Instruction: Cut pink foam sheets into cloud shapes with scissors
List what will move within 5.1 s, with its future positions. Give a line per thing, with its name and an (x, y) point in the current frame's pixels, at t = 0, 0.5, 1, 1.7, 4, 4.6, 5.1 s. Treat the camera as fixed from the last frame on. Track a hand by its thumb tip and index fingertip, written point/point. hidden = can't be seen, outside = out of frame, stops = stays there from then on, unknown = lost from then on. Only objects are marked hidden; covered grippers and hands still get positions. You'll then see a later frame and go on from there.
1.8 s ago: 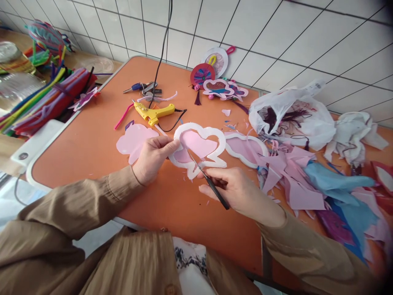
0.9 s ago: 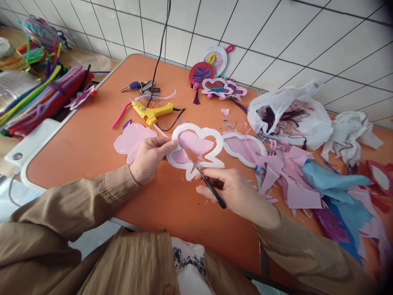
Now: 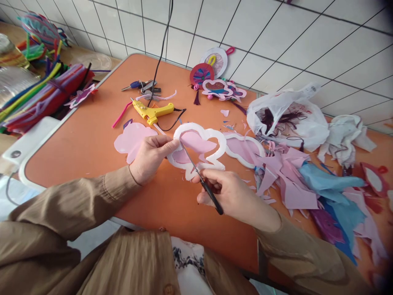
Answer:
black-handled scissors: (203, 180) (201, 179) (201, 180) (200, 180) (226, 169) (228, 165) (224, 165)
white cloud-shaped frame with pink backing: (198, 148) (197, 148) (196, 148) (198, 148) hidden (194, 162) (193, 160)
pink foam cutout piece: (200, 143) (199, 143) (188, 145) (196, 144) hidden (197, 162) (197, 159)
right hand: (192, 195)/(197, 189) (189, 199)/(195, 188) (187, 198)/(196, 189) (185, 196)/(193, 190) (218, 188)/(235, 178) (217, 183)/(233, 176) (211, 186)/(229, 174)

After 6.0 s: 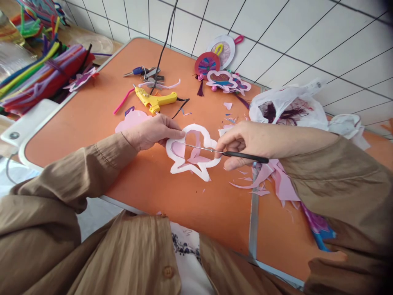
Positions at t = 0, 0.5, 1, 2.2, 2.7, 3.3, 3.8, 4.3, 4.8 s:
black-handled scissors: (222, 153) (220, 154) (219, 154) (216, 156) (216, 155) (236, 158) (237, 158) (211, 172) (211, 186)
white cloud-shaped frame with pink backing: (193, 151) (191, 152) (191, 153) (190, 154) (191, 154) (193, 148) (193, 132) (199, 138) (203, 149)
pink foam cutout piece: (196, 151) (195, 152) (193, 152) (193, 154) (193, 155) (192, 152) (186, 137) (199, 114) (205, 133)
left hand: (186, 136)/(183, 142) (183, 137)/(182, 142) (183, 138)/(181, 143) (184, 139)/(180, 143) (183, 139)/(180, 145) (182, 133)/(181, 140) (178, 120)/(172, 131) (182, 132)/(181, 126) (182, 131)/(187, 133)
right hand: (218, 173)/(217, 163) (214, 175)/(217, 166) (209, 175)/(220, 167) (212, 174)/(223, 163) (208, 175)/(228, 162) (236, 178)/(231, 162) (239, 176)/(248, 169) (211, 181)/(217, 180) (219, 191)/(212, 182)

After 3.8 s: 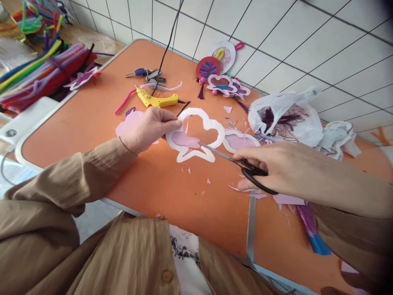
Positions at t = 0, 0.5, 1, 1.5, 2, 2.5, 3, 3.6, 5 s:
black-handled scissors: (237, 162) (210, 175) (211, 189) (226, 152) (231, 154) (240, 158) stops
white cloud-shaped frame with pink backing: (195, 135) (201, 141) (206, 153) (199, 187) (196, 156) (193, 146) (193, 144) (197, 152) (200, 167)
pink foam cutout piece: (188, 140) (201, 118) (205, 137) (226, 182) (223, 160) (223, 148) (224, 143) (224, 128) (214, 136)
left hand: (181, 123)/(173, 133) (185, 135)/(183, 129) (186, 135)/(190, 137) (185, 160)/(187, 164) (180, 140)/(178, 141) (180, 127)/(177, 134) (183, 129)/(177, 138) (187, 135)/(181, 143) (193, 152)/(185, 155)
right hand: (239, 180)/(248, 173) (211, 184)/(217, 183) (218, 194)/(212, 185) (222, 150)/(222, 161) (251, 142)/(219, 145) (232, 154)/(226, 133) (224, 149)/(224, 142) (231, 134)/(226, 138) (232, 136)/(211, 133)

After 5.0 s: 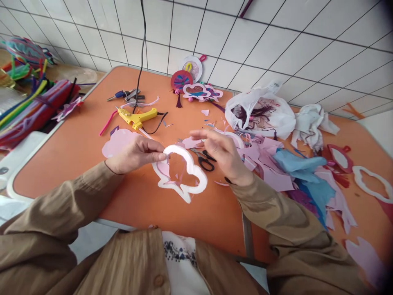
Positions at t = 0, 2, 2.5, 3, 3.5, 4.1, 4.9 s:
white cloud-shaped frame with pink backing: (180, 172) (176, 167) (178, 166) (180, 163) (183, 161) stops
right hand: (198, 140)/(186, 140) (182, 152)/(183, 156) (182, 152)/(183, 156) (186, 146)/(188, 153) (188, 143)/(193, 153) (191, 143)/(191, 150) (189, 145)/(189, 150)

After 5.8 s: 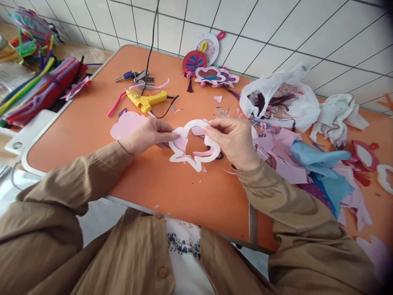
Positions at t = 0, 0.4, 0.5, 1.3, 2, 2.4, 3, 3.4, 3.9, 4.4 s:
left hand: (181, 136)/(177, 140) (182, 141)/(178, 140) (182, 141)/(177, 140) (174, 137)/(181, 132) (181, 129)/(176, 137) (183, 130)/(175, 136) (183, 129)/(175, 133) (183, 131)/(175, 136) (182, 131)/(177, 135) (184, 135)/(179, 137)
right hand: (200, 128)/(201, 132) (202, 125)/(205, 128) (204, 124)/(204, 126) (207, 121)/(209, 122) (206, 123)/(206, 123) (207, 123)/(205, 124) (205, 124)/(202, 126) (202, 125)/(202, 130) (201, 124)/(205, 128) (205, 124)/(205, 128)

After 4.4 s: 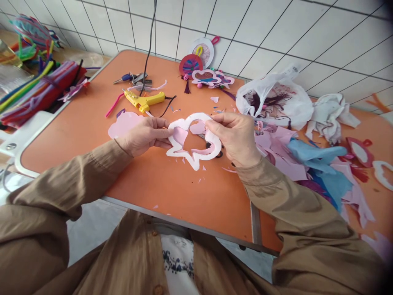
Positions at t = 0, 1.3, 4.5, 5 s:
white cloud-shaped frame with pink backing: (194, 140) (195, 138) (192, 125) (191, 131)
right hand: (203, 121)/(203, 125) (202, 119)/(206, 123) (212, 126)/(212, 108) (209, 124)/(204, 122)

